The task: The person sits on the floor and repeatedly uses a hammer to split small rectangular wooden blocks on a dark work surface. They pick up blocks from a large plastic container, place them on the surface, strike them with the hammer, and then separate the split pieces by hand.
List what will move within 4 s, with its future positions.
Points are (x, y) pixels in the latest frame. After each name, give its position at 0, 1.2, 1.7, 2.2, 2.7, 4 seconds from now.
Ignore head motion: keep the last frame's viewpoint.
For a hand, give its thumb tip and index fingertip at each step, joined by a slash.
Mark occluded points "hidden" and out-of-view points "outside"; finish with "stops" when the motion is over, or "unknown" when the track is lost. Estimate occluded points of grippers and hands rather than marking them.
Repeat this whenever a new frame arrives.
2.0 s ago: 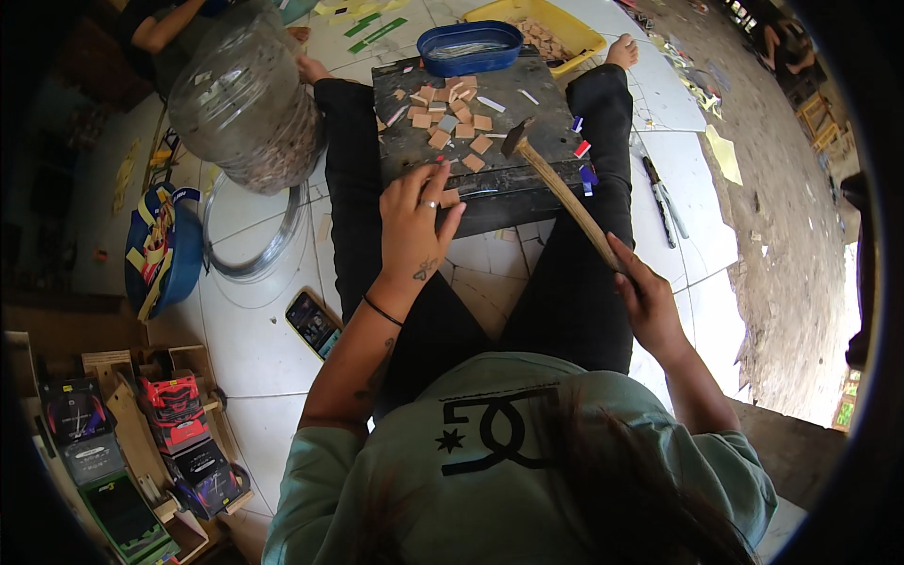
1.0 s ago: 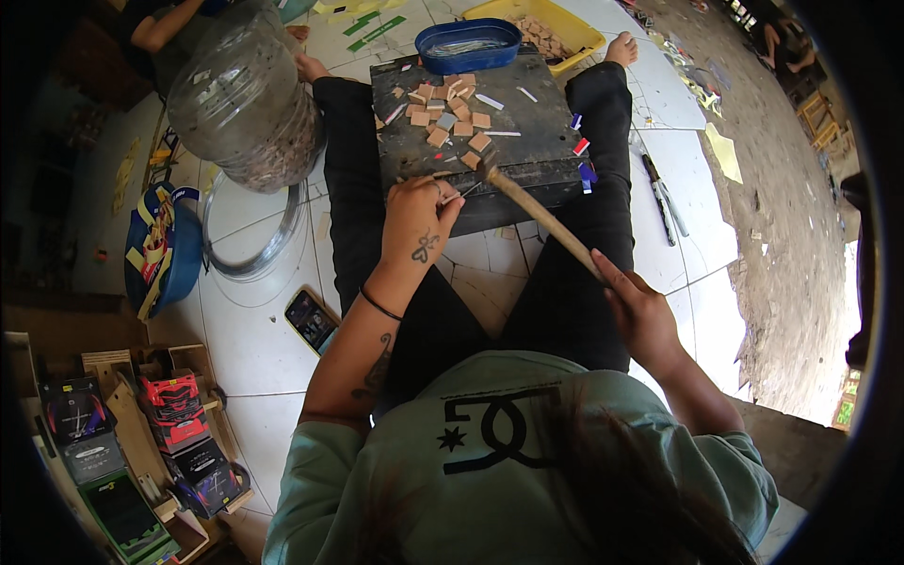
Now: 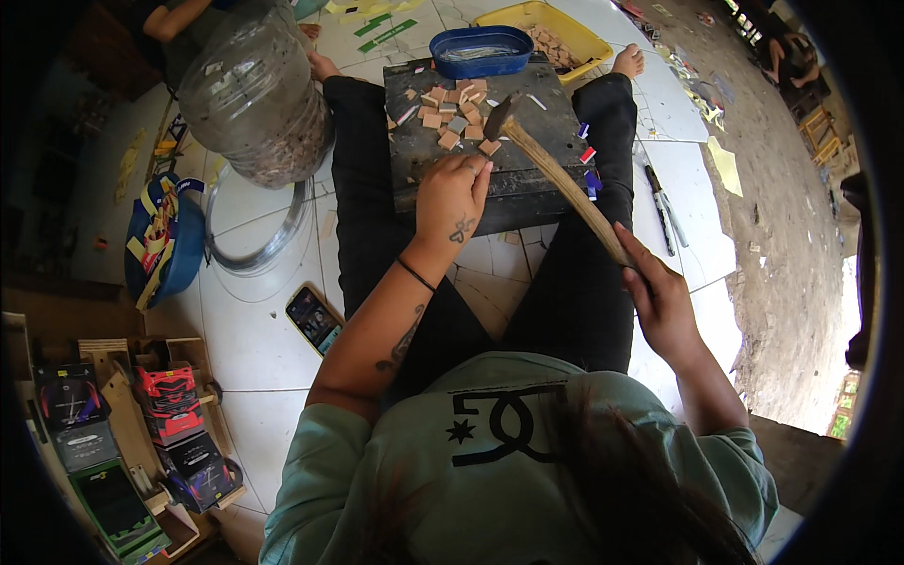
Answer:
wooden-handled hammer: (568, 188) (581, 178) (563, 147) (570, 159) stops
left hand: (487, 164)/(484, 164) (485, 167)/(482, 171) (487, 179)/(485, 171) (497, 157)/(491, 135) (433, 159)/(425, 139) (469, 186)/(461, 181)
right hand: (627, 274)/(618, 226) (635, 273)/(623, 221) (603, 203)/(597, 164) (539, 86)/(535, 83) (514, 29)/(512, 26) (491, 91)/(484, 86)

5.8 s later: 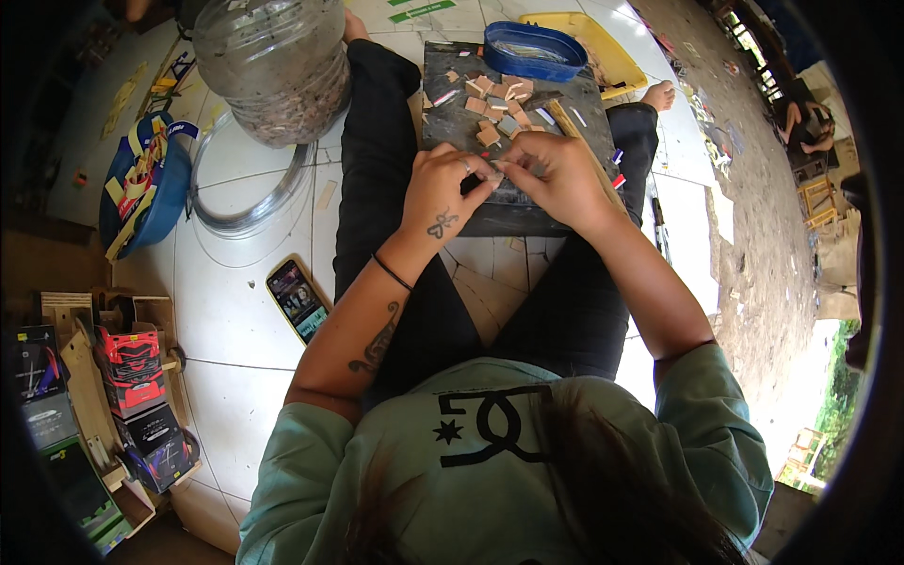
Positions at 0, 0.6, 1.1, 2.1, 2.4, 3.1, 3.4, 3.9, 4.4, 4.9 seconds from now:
wooden-handled hammer: (599, 175) (593, 167) (600, 213) (591, 218) (579, 229) (602, 164) (617, 176) stops
small brown wooden block: (494, 168) (494, 165) hidden hidden hidden (483, 170) (552, 191) hidden hidden hidden
left hand: (495, 186)/(488, 180) (497, 172)/(493, 171) (495, 175)/(492, 175) (496, 173)/(489, 171) (494, 173)/(490, 172) (490, 182)/(487, 172) (541, 188)/(543, 178) (489, 149)/(488, 128) (501, 171)/(502, 144) (504, 157)/(505, 131)
right hand: (506, 169)/(511, 165) (614, 225)/(625, 192) (639, 319)/(640, 276) (633, 317)/(637, 274) (629, 317)/(630, 275) (623, 226)/(631, 192) (561, 202)/(560, 181) (595, 49)/(594, 47) (521, 68)/(521, 63) (531, 51)/(526, 46)

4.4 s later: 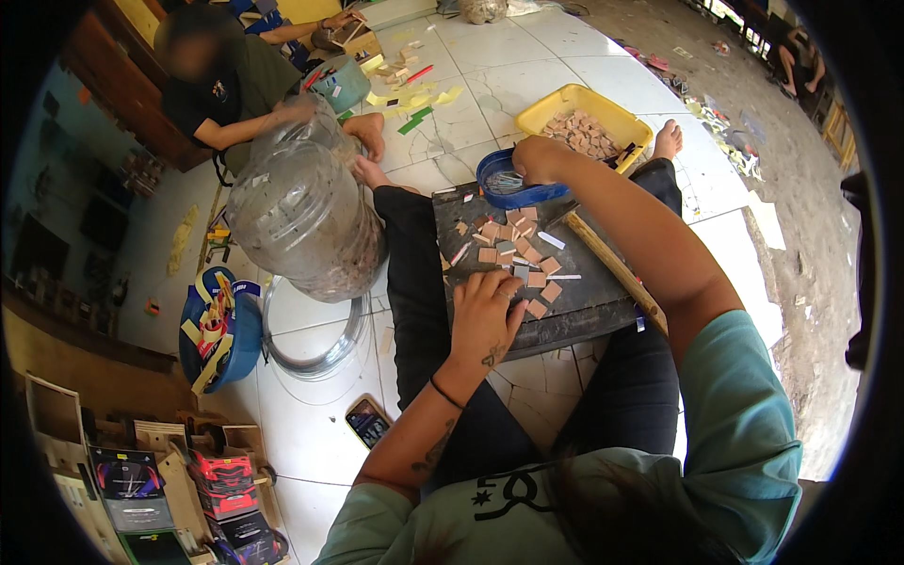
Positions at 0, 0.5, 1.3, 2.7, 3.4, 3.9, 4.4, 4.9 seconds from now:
wooden-handled hammer: (626, 280) (626, 280) (626, 280) (626, 280) (626, 280) (626, 280) (623, 284) (596, 365)
small grey-faced wooden block: (520, 273) (523, 275) (508, 299) (524, 326) (525, 325) (521, 329) hidden hidden
left hand: (525, 306)/(520, 280) (527, 290)/(522, 265) (523, 295)/(516, 285) (526, 328)/(523, 319) (530, 331)/(526, 318) (530, 324)/(527, 317) (532, 314)/(526, 314) (530, 314)/(524, 315)
right hand: (527, 182)/(527, 175) (530, 163)/(525, 158) (545, 172)/(538, 171) (543, 312)/(539, 306) (541, 315)/(538, 307) (533, 317)/(530, 309) (650, 328)/(655, 291) (663, 428)/(659, 389)

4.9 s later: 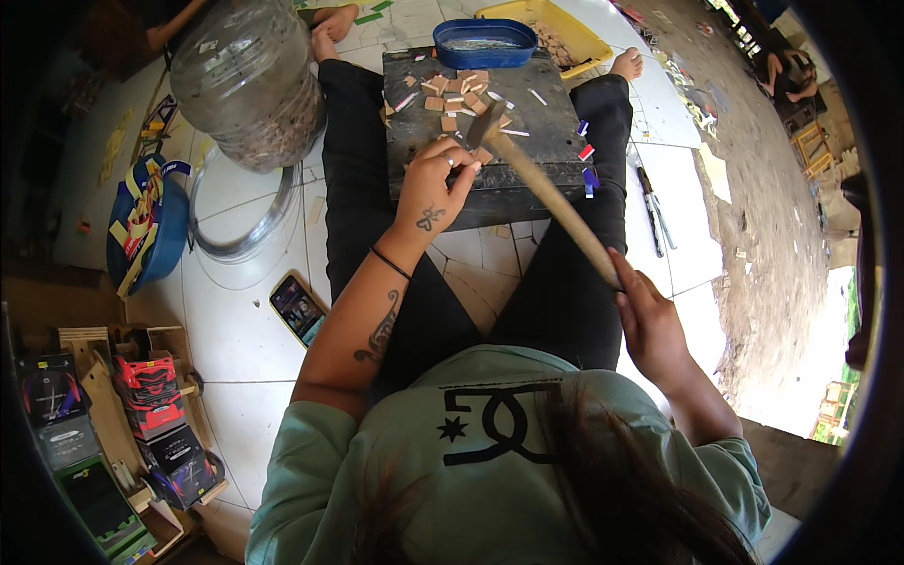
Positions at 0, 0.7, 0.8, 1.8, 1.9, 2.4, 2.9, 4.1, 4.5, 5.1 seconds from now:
wooden-handled hammer: (552, 201) (557, 195) (554, 200) (575, 148) stops
small grey-faced wooden block: hidden hidden hidden (503, 161) (508, 124) hidden hidden hidden hidden hidden
left hand: (475, 164)/(469, 165) (477, 165)/(470, 165) (477, 165)/(470, 165) (491, 152)/(490, 147) (479, 150)/(477, 144) (432, 113)/(417, 106) (440, 115)/(429, 105) (471, 184)/(465, 175) stops
right hand: (622, 295)/(616, 246) (620, 290)/(617, 242) (618, 289)/(613, 242) (510, 166)/(506, 146) (517, 124)/(511, 115) (492, 39)/(492, 34) (486, 50)/(489, 46) (491, 163)/(486, 154) (485, 164)/(491, 161) (484, 165)/(491, 164)

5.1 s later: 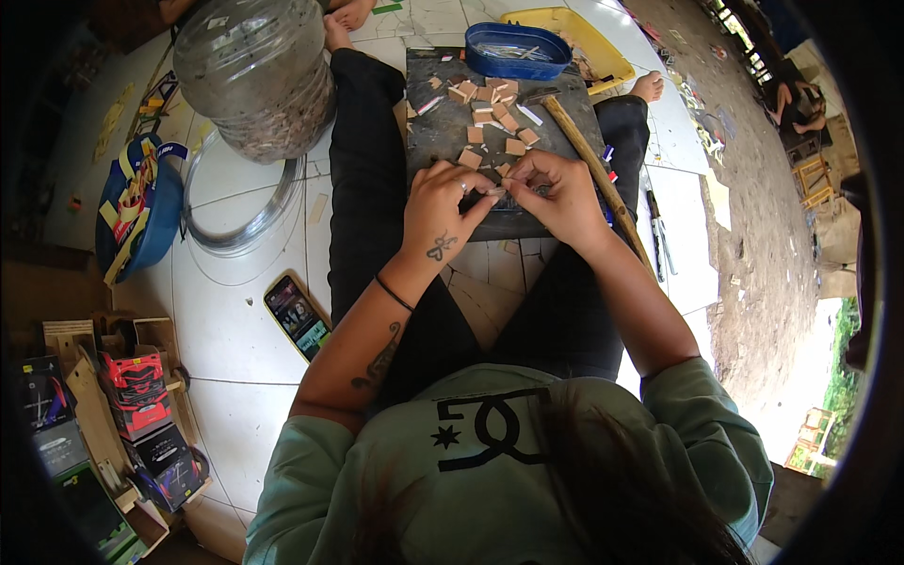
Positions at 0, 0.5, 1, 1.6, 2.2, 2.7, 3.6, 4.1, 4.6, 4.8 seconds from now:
wooden-handled hammer: (603, 182) (603, 182) (603, 182) (603, 182) (605, 199) (596, 223) (630, 204) stops
left hand: (494, 201)/(487, 191) (495, 198)/(488, 192) (495, 199)/(487, 191) (498, 187)/(492, 181) (498, 183)/(493, 184) (497, 183)/(492, 185) (521, 235)/(519, 237) (523, 247)/(529, 278) (515, 238)/(520, 253) (493, 209)/(501, 194)
right hand: (508, 184)/(515, 183) (508, 181)/(516, 180) (507, 179)/(516, 179) (505, 181)/(509, 173) (626, 279)/(625, 244) (640, 325)/(644, 278) (594, 228)/(603, 196) (542, 241)/(534, 241) (532, 221)/(529, 228) (524, 178)/(523, 175)

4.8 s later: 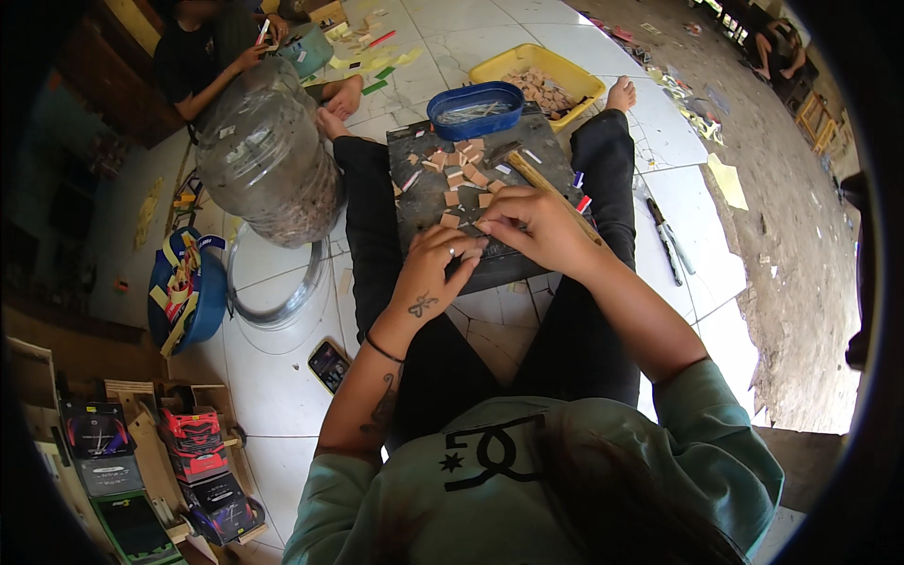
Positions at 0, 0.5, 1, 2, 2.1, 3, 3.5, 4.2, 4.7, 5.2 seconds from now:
wooden-handled hammer: (579, 222) (579, 222) (559, 215) (547, 247) (547, 257) (551, 247) (559, 228) (541, 268) (529, 281) (537, 276)
short metal wire pin: hidden hidden hidden hidden hidden hidden (462, 214) (454, 240) stops
left hand: (477, 259)/(481, 245) (467, 230)/(465, 227) (470, 231)/(466, 232) (471, 232)/(468, 233) (470, 232)/(467, 234) (472, 234)/(468, 238) (467, 233)/(462, 232) (443, 262)/(443, 249) (439, 269)/(443, 259) (438, 269)/(442, 261)
right hand: (489, 228)/(488, 225) (478, 224)/(486, 213) (604, 284)/(602, 250) (635, 337)/(621, 288) (635, 336)/(621, 288) (642, 325)/(626, 278) (638, 318)/(628, 279) (604, 336)/(597, 302) (596, 344)/(578, 300) (600, 338)/(584, 294)

